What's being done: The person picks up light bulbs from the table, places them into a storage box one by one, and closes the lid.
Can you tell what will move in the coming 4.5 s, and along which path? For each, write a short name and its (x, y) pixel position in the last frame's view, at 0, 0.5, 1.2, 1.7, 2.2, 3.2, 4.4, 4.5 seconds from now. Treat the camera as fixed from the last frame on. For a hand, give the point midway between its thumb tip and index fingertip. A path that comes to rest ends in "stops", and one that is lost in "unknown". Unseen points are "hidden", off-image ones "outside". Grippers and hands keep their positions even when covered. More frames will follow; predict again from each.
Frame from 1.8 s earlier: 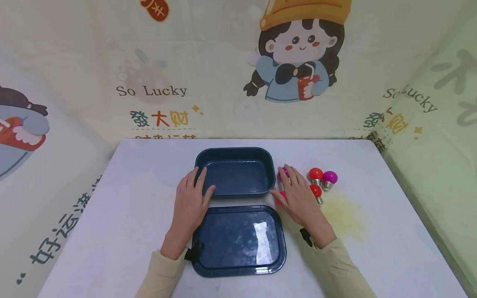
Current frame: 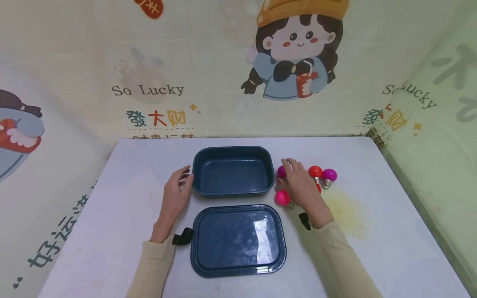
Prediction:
purple light bulb: (282, 172) (282, 172) (282, 172) (281, 171) (281, 171) (283, 168) (274, 164) (272, 164)
right hand: (281, 173) (281, 174) (280, 173) (279, 174) (280, 174) (280, 170) (271, 165) (270, 165)

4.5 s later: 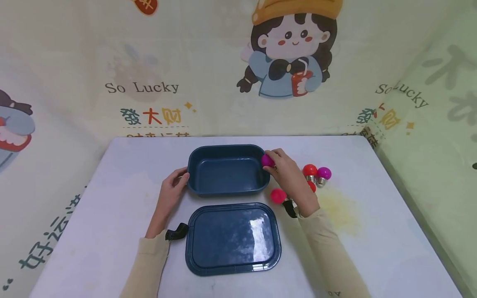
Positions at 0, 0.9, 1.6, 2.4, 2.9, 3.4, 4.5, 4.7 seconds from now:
purple light bulb: (267, 161) (253, 165) (248, 167) (246, 169) (245, 169) (247, 170) (256, 167) (256, 167)
right hand: (265, 163) (250, 166) (245, 168) (243, 170) (243, 170) (244, 169) (260, 171) (264, 174)

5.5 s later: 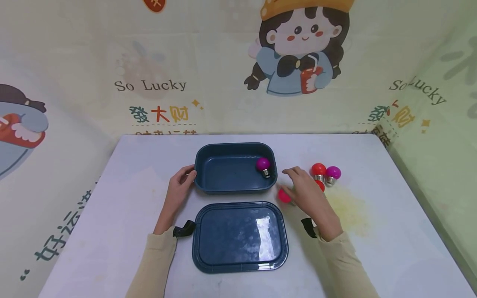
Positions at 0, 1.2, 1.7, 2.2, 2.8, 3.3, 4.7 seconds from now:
pink light bulb: (284, 195) (285, 195) (284, 194) (284, 191) (284, 183) (281, 177) (258, 169)
right hand: (282, 183) (285, 199) (284, 199) (283, 196) (284, 186) (280, 182) (257, 172)

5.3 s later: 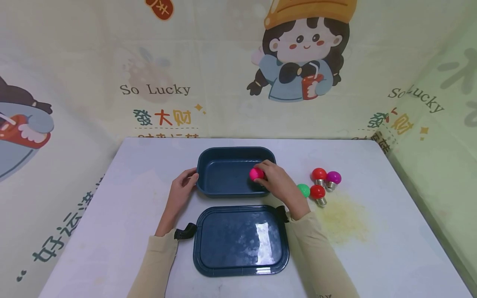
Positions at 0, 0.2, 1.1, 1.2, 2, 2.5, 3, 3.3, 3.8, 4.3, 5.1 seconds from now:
right hand: (255, 177) (254, 178) (251, 180) (251, 180) (255, 179) (260, 180) (272, 183) (279, 184) (290, 188) (297, 193) (299, 195)

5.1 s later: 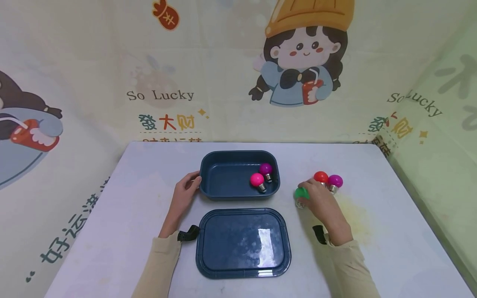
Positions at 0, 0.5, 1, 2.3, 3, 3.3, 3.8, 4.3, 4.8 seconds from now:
green light bulb: (301, 195) (300, 194) (296, 188) (277, 176) (262, 175) (256, 176) (251, 178) (248, 179) (245, 179)
right hand: (300, 197) (299, 196) (295, 191) (277, 179) (260, 178) (255, 179) (248, 181) (246, 181) (243, 181)

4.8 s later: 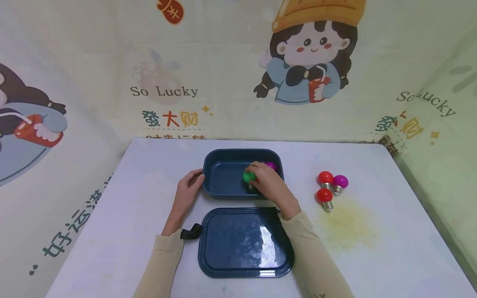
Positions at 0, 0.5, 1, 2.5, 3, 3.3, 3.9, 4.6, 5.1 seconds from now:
right hand: (247, 180) (246, 180) (245, 179) (266, 180) (278, 183) (285, 184) (298, 186) (313, 192) (318, 195)

